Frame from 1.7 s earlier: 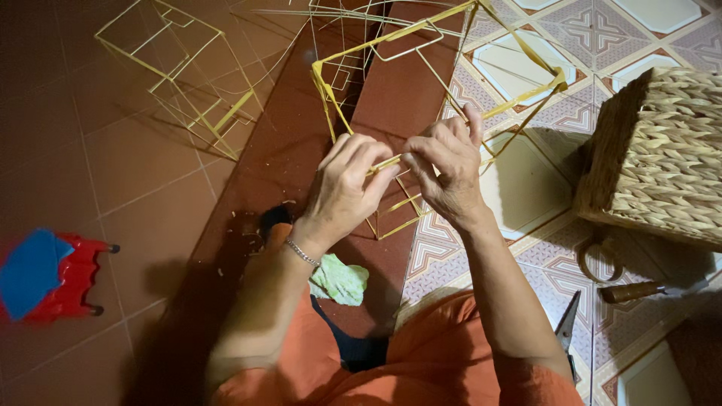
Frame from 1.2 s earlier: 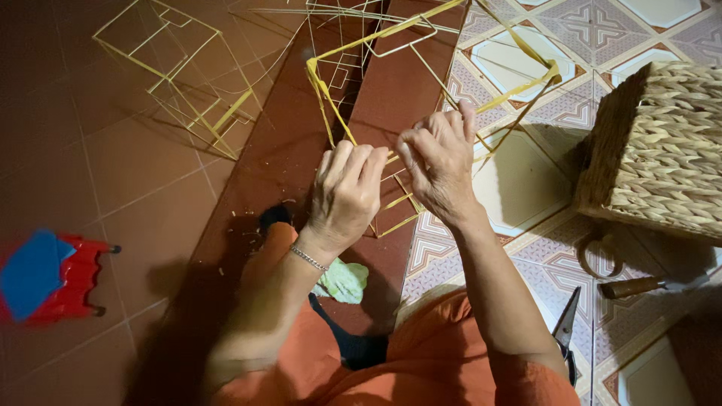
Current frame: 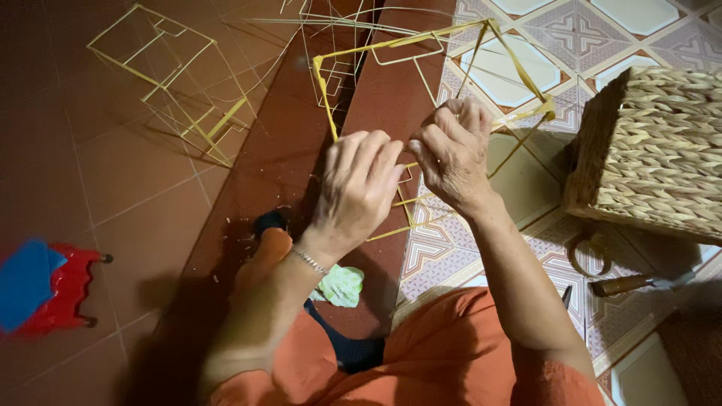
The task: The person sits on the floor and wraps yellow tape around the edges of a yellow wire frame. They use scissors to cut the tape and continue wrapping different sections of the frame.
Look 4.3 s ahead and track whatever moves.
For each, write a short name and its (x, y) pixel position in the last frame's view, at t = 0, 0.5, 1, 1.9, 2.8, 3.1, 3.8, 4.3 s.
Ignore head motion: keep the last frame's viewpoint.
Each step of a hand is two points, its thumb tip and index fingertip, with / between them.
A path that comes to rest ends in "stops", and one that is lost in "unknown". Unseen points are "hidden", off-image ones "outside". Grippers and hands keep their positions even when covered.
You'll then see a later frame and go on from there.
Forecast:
yellow tape-wrapped wire frame: (422, 118) (418, 125) (418, 132) (422, 133) (419, 137) stops
left hand: (397, 169)/(393, 145) (392, 149)/(387, 150) (394, 155)/(388, 158) (386, 157)/(370, 161) (383, 155)/(369, 161) (381, 153)/(365, 159) (379, 154)/(393, 129) (512, 158)/(516, 151)
right hand: (407, 143)/(419, 141) (509, 123)/(514, 105) (477, 139)/(476, 118) (432, 153)/(448, 155) (539, 108)/(523, 123) (545, 124)/(526, 132) (541, 144)/(522, 146) (547, 143)/(514, 142)

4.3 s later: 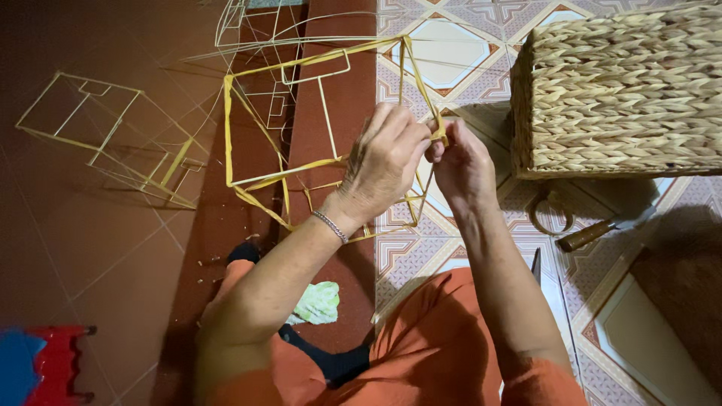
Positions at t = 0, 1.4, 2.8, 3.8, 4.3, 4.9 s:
yellow tape-wrapped wire frame: (336, 138) (331, 137) (334, 137) (343, 134) (351, 127) (361, 136)
left hand: (426, 141)/(426, 135) (417, 146)/(426, 145) (428, 144)/(428, 135) (420, 142)/(417, 141) (409, 156)/(406, 118) (296, 189)/(290, 173)
right hand: (467, 117)/(437, 122) (449, 125)/(446, 128) (450, 131)/(436, 140) (455, 122)/(451, 138) (462, 115)/(455, 133) (476, 115)/(471, 140)

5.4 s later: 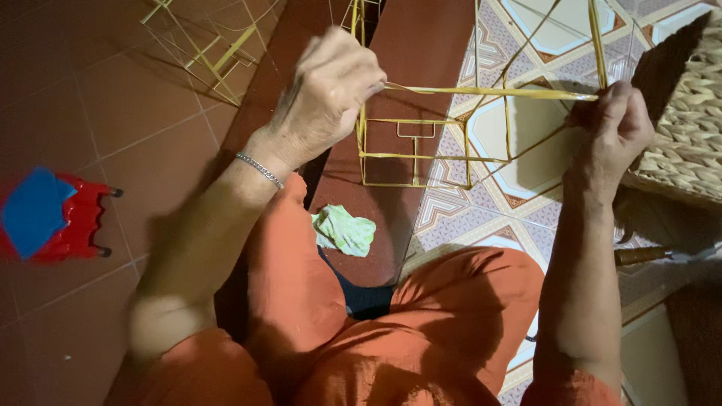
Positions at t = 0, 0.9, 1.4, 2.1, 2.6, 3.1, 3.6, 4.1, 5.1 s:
yellow tape-wrapped wire frame: (463, 73) (463, 69) (463, 72) (437, 74) (447, 70) (464, 87) stops
roll of yellow tape: (610, 225) (610, 225) (610, 225) (610, 225) (610, 225) (604, 220) (490, 197) (451, 189) (432, 236)
left hand: (376, 86)/(378, 81) (365, 85)/(370, 102) (385, 120)/(374, 102) (382, 116)/(382, 104) (350, 132)/(359, 125) (423, 192)/(437, 188) (460, 210)/(462, 189) (455, 227)/(446, 220) (435, 235)/(441, 232)
right hand: (622, 90)/(597, 120) (623, 90)/(595, 116) (625, 86)/(597, 110) (610, 71)/(588, 81) (578, 156)/(578, 154) (588, 237)/(594, 232) (476, 229)/(487, 226) (476, 227)/(474, 217) (488, 216)/(483, 221)

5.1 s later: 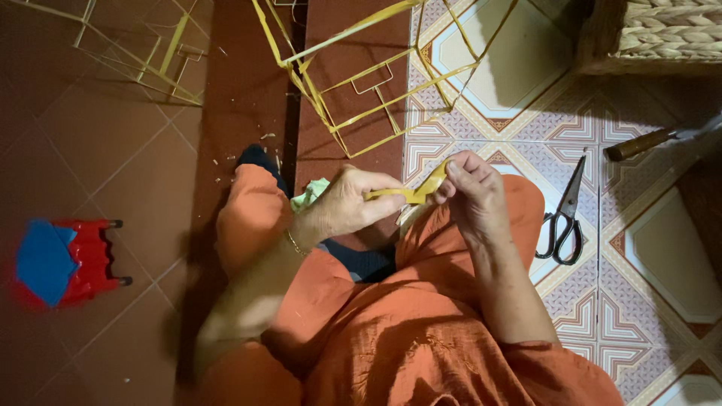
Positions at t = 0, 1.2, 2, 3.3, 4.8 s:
roll of yellow tape: (397, 203) (404, 176) (403, 199) (393, 185) (400, 180)
left hand: (399, 202)/(407, 196) (391, 162)/(398, 174) (388, 186)/(378, 199) (387, 158)/(403, 169) (386, 159)/(401, 169)
right hand: (454, 165)/(450, 171) (470, 161)/(454, 164) (449, 155)/(447, 160) (440, 154)/(434, 154) (484, 162)/(485, 170)

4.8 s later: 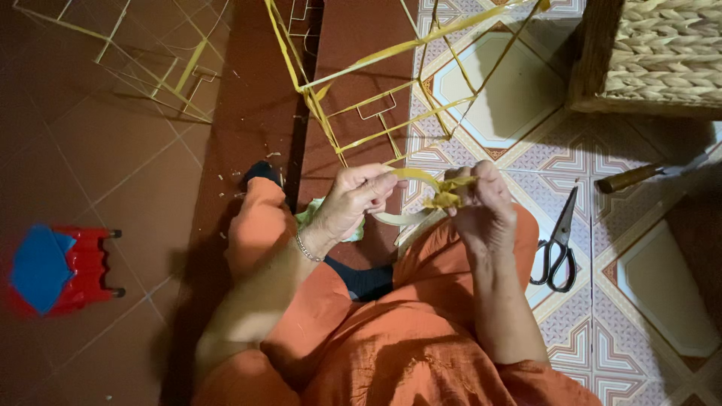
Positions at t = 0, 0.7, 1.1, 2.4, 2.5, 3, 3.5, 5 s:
roll of yellow tape: (404, 196) (376, 173) (370, 183) (364, 178) (364, 174) (361, 185) (367, 175) (352, 271)
left hand: (391, 177)/(404, 187) (352, 150)/(350, 162) (349, 173)/(351, 169) (333, 143)/(347, 161) (331, 143)/(349, 157) (342, 164)/(356, 167) (333, 148)/(352, 156) (392, 240)/(394, 251)
right hand: (483, 183)/(483, 190) (474, 183)/(479, 168) (499, 177)/(497, 182) (483, 182)/(477, 183) (496, 181)/(482, 179) (481, 202)/(492, 199) (486, 184)/(491, 184) (483, 180)/(471, 174)

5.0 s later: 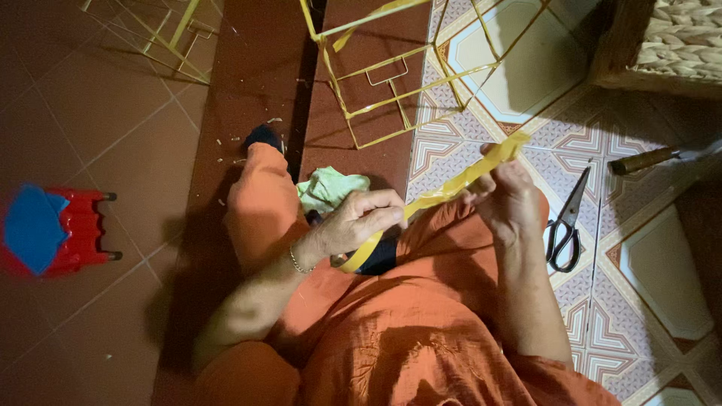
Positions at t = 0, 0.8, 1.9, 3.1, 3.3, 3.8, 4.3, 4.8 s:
roll of yellow tape: (357, 246) hidden hidden (282, 234) (292, 230) (281, 212) (256, 204) (261, 190)
left hand: (400, 216)/(400, 228) (391, 222)/(380, 224) (396, 215)/(381, 221) (308, 190)/(315, 202) (332, 193)/(326, 206) (337, 177)/(329, 186) (308, 168)/(306, 178) (313, 153)/(315, 156)
right hand: (499, 156)/(486, 150) (418, 227)/(418, 206) (425, 205)/(428, 209) (597, 139)/(589, 153) (548, 139)/(555, 136) (380, 204)/(366, 155) (419, 155)/(414, 160) (464, 99)/(447, 108)

